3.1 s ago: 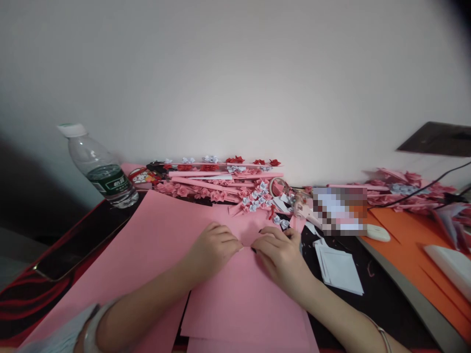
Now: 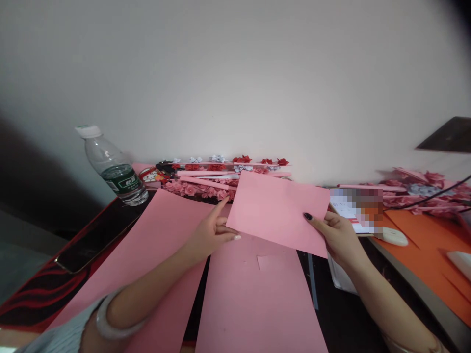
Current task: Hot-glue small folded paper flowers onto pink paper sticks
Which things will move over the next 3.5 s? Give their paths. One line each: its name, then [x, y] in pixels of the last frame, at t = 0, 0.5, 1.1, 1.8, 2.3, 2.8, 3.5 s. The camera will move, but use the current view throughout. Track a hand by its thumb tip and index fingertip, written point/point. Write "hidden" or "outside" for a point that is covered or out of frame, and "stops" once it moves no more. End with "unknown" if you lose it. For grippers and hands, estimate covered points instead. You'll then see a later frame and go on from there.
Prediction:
folded pink paper sheet: [280, 212] [275, 213] [275, 225] [266, 263] [260, 242] [262, 237] [263, 235]
left hand: [239, 236]/[229, 199] [236, 228]/[236, 206] [238, 248]/[239, 210] [232, 229]/[238, 224] [230, 220]/[231, 231] [225, 214]/[219, 192] [232, 230]/[231, 217]
right hand: [307, 215]/[301, 211] [304, 217]/[299, 214] [302, 223]/[295, 221] [295, 239]/[283, 238] [305, 238]/[291, 226] [300, 221]/[302, 202] [299, 231]/[296, 218]

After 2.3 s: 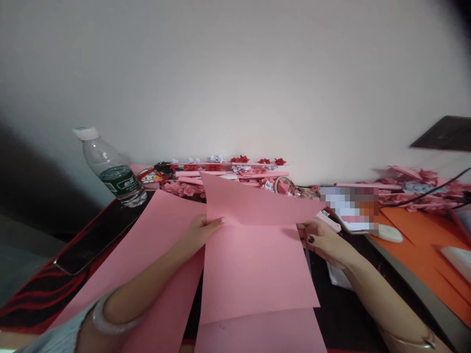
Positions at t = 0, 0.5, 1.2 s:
left hand: [228, 219]/[229, 230] [224, 214]/[217, 192] [231, 229]/[229, 216]
right hand: [301, 235]/[288, 224] [297, 219]/[299, 201] [296, 229]/[293, 217]

